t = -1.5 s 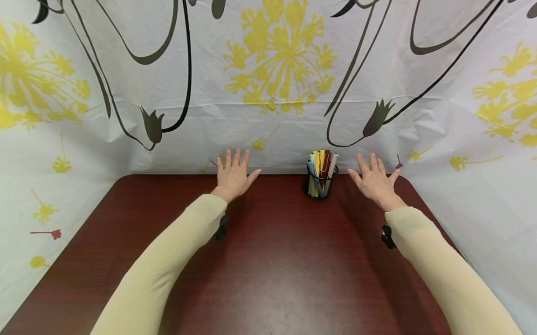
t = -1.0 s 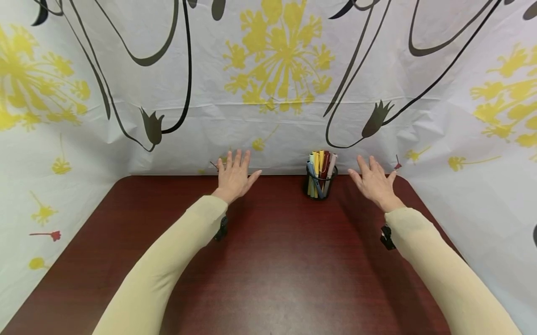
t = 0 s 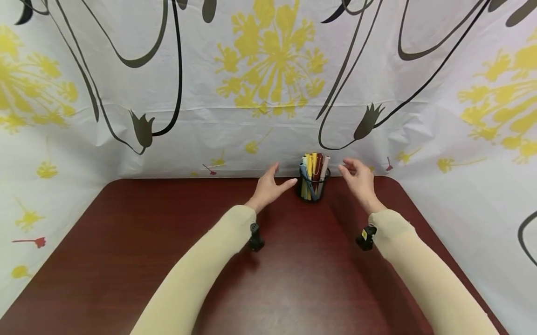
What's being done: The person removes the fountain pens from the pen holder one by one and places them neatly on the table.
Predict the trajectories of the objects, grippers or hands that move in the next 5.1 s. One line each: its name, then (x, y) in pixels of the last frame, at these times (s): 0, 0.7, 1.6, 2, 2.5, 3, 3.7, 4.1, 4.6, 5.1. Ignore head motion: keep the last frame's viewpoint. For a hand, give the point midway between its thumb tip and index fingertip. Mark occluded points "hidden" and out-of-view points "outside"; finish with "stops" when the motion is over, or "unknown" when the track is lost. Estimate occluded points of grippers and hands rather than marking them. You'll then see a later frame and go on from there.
pale pink fountain pen: (322, 174) (322, 174) (323, 175) (323, 175) (322, 175) (325, 172) (338, 158) (344, 165) (336, 191) (334, 198)
left hand: (291, 171) (307, 174) (312, 172) stops
right hand: (346, 163) (336, 161) (332, 162) (331, 162) (331, 162) (334, 157) (353, 141) (358, 146) (342, 171) (338, 180)

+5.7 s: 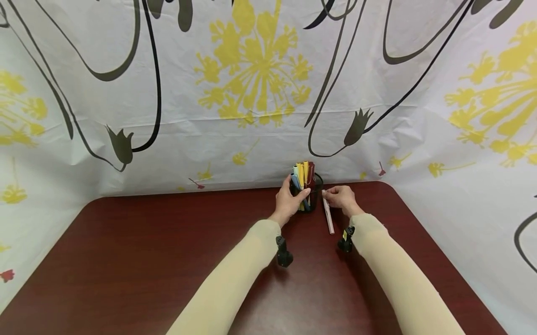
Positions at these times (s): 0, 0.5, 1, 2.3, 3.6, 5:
right hand: (329, 194) (328, 197) (328, 197) (329, 196) (333, 169) (301, 179)

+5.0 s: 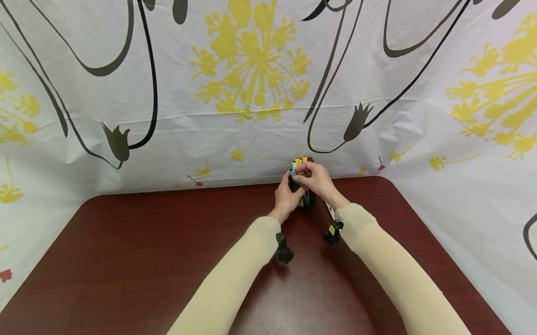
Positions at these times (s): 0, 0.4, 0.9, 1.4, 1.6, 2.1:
light blue fountain pen: (294, 176) (294, 176) (294, 176) (301, 181) (304, 178) (323, 157)
right hand: (300, 175) (299, 176) (299, 176) (304, 170) (309, 164) (333, 141)

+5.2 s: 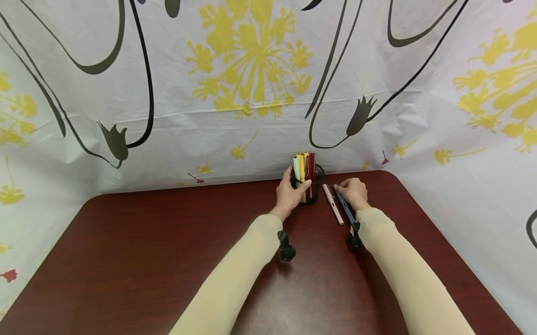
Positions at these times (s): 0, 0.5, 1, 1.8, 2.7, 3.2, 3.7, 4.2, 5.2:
light blue fountain pen: (346, 206) (347, 205) (348, 205) hidden (341, 195) stops
mint green fountain pen: (297, 171) (297, 171) (297, 171) (297, 171) (297, 172) (297, 171) (297, 172) (302, 172) (331, 148)
right hand: (343, 189) (343, 189) (344, 188) (322, 152) (302, 163) (300, 165) (300, 166) (306, 160) (349, 131)

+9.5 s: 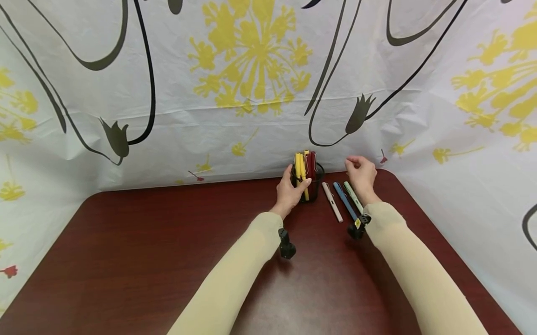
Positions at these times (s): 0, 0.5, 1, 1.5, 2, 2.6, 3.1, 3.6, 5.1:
dark red fountain pen: (309, 168) (309, 168) (308, 170) (308, 170) (307, 171) (305, 171) (306, 171) (308, 170) (339, 149)
right hand: (351, 159) (323, 153) (314, 158) (313, 159) (311, 159) (309, 161) (310, 160) (313, 157) (356, 130)

